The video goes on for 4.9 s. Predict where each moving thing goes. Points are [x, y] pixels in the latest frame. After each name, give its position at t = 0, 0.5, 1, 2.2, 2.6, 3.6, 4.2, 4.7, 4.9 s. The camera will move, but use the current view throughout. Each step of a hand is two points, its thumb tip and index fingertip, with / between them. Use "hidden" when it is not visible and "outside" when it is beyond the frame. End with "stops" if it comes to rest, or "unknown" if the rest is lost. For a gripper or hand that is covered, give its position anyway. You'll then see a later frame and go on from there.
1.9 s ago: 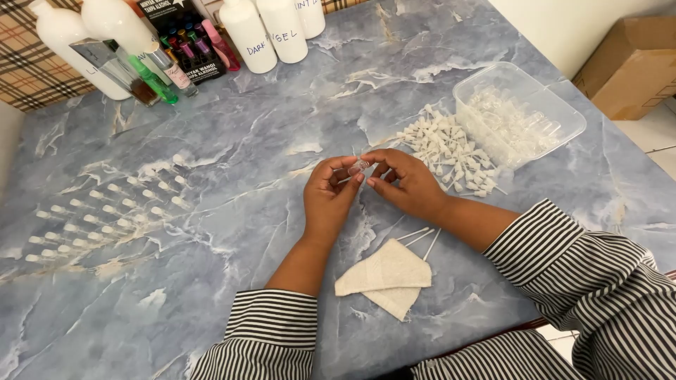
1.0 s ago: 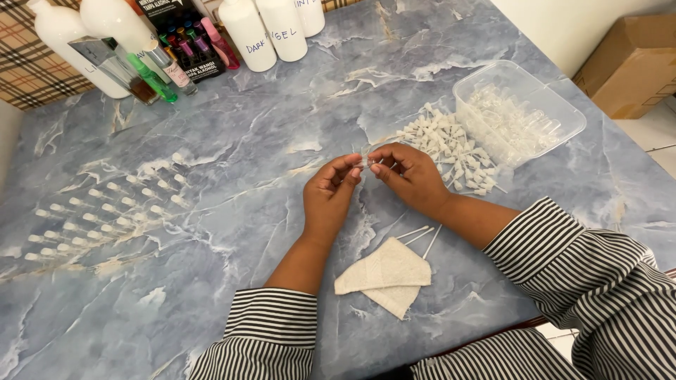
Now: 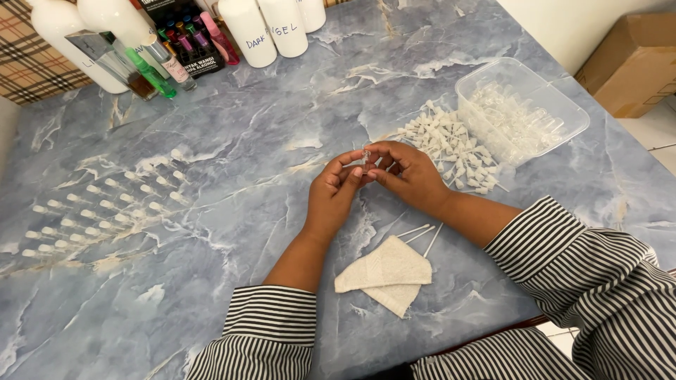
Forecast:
small clear vial: [363, 159] [366, 163] [362, 162] [364, 164] [365, 166] [363, 165] [345, 158] stops
cream cloth: [388, 274] [388, 274] [388, 274] [388, 274] [388, 274] [388, 274] [388, 274] [384, 280] [388, 213]
left hand: [359, 168]/[363, 151] [358, 168]/[366, 152] [364, 171]/[358, 151] [365, 172]/[357, 149] [365, 173]/[362, 160] [367, 171]/[362, 157] [350, 163]/[345, 147] stops
right hand: [368, 172]/[367, 147] [372, 167]/[371, 148] [373, 167]/[374, 159] [373, 171]/[372, 160] [370, 174]/[369, 159] [371, 173]/[367, 157] [368, 206]/[373, 195] [388, 283]/[389, 263] [380, 200]/[399, 204]

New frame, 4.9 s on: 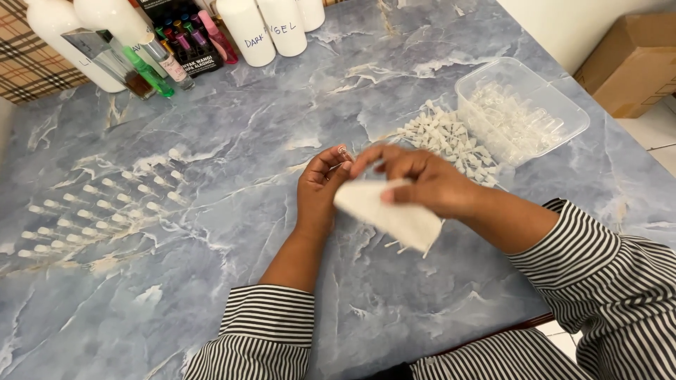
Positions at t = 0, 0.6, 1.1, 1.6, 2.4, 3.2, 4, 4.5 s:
cream cloth: [389, 213] [381, 159] [373, 167] stops
left hand: [349, 163]/[342, 149] [361, 169]/[355, 150] [360, 167]/[353, 151] [361, 168]/[352, 150] [358, 166]/[351, 144] [352, 165]/[350, 148] stops
right hand: [381, 201]/[399, 205] [376, 159]/[378, 147] [368, 167]/[362, 155] stops

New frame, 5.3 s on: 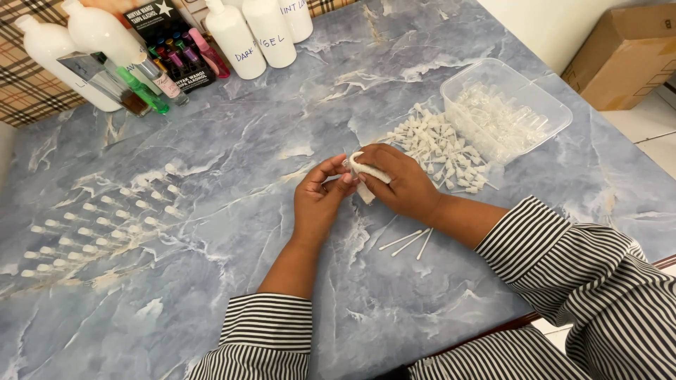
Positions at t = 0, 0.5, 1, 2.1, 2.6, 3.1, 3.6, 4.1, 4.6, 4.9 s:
cream cloth: [365, 174] [363, 178] [363, 178] [362, 179] [371, 182] [367, 181] [371, 183] [371, 187] [361, 286] [369, 309]
left hand: [349, 175]/[343, 156] [353, 178]/[342, 165] [347, 173]/[342, 158] [343, 171]/[337, 158] [357, 178]/[349, 166] [356, 177]/[347, 161] [355, 179]/[347, 168] [347, 174]/[342, 160] [351, 175]/[345, 162] [356, 179]/[353, 167]
right hand: [360, 174]/[356, 163] [357, 177]/[353, 169] [358, 179]/[352, 172] [360, 178]/[352, 174] [361, 170]/[358, 162] [360, 175]/[358, 165] [362, 170]/[359, 161] [356, 182]/[357, 172] [358, 292]/[342, 285] [384, 344]/[352, 317]

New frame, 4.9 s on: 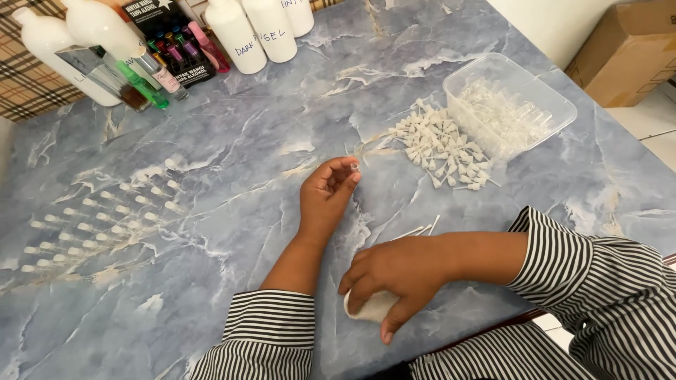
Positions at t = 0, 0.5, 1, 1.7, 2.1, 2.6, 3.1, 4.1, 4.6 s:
cream cloth: [371, 305] [378, 291] stops
white cotton swab: [418, 232] [418, 232] [400, 223] [379, 213] [377, 166] [375, 167] [374, 169] stops
left hand: [357, 175]/[355, 163] [364, 176]/[358, 161] [360, 175]/[355, 163] [358, 173]/[355, 160] [362, 173]/[358, 161] [372, 177]/[360, 164] stops
right hand: [386, 340]/[353, 313] [405, 231]/[401, 224] [402, 232]/[407, 230] [390, 216]/[385, 211] [386, 165]/[385, 164] [384, 167]/[359, 158] [383, 166]/[362, 146] [382, 175]/[372, 132] [379, 173]/[372, 131]

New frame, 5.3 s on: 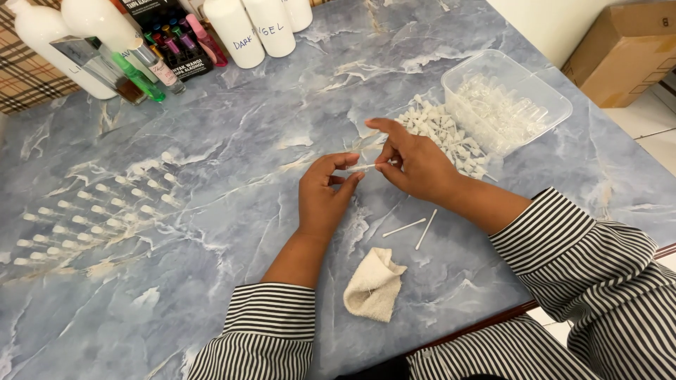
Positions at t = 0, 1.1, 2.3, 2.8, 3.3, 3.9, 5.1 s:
small clear vial: [351, 169] [348, 156] [339, 159] [340, 158] hidden hidden hidden
white cotton swab: [373, 166] [404, 241] stops
left hand: [364, 172]/[357, 158] [350, 163]/[345, 150] [340, 174]/[335, 148] [327, 174]/[326, 139] [418, 120]/[424, 90] [440, 149]/[439, 124] [436, 134]/[435, 105]
right hand: [381, 168]/[371, 129] [373, 177]/[362, 150] [365, 191]/[345, 155] [368, 181]/[355, 147] [455, 101]/[453, 92] [451, 146]/[446, 134] [441, 133]/[441, 123]

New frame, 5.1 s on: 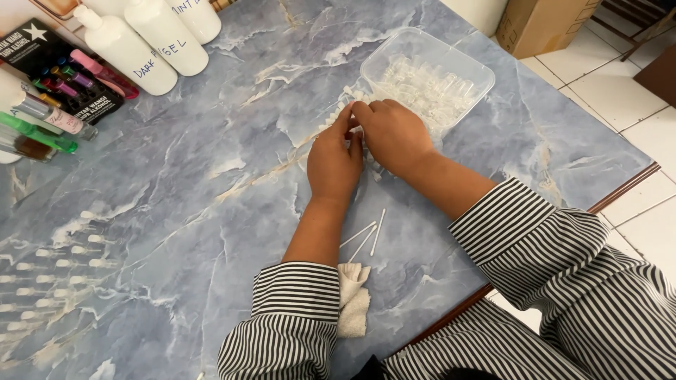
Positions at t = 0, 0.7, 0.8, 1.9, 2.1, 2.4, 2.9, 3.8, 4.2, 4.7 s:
white cotton swab: [357, 234] [357, 234] [357, 234] [357, 234] [357, 234] [357, 234] [357, 234] [328, 216] [313, 206] [319, 206]
white vial cap with applicator stick: hidden [326, 128] [319, 139] [289, 216] [289, 216] [289, 214] [287, 213] [279, 211] [283, 211] [290, 213]
left hand: [360, 134]/[352, 104] [334, 141]/[325, 125] [328, 150]/[320, 136] [289, 219]/[289, 203] [290, 219]/[289, 204] [286, 218]/[289, 202] [286, 217]/[286, 202] [274, 213]/[271, 207] [275, 213]/[275, 211] [285, 214]/[283, 211]
right hand: [367, 130]/[364, 120] [335, 146]/[328, 135] [330, 158]/[325, 146] [322, 234]/[321, 231] [324, 233]/[324, 230] [322, 237]/[318, 235] [338, 253]/[335, 243] [332, 231]/[333, 224] [308, 213]/[308, 212] [309, 211]/[297, 197]

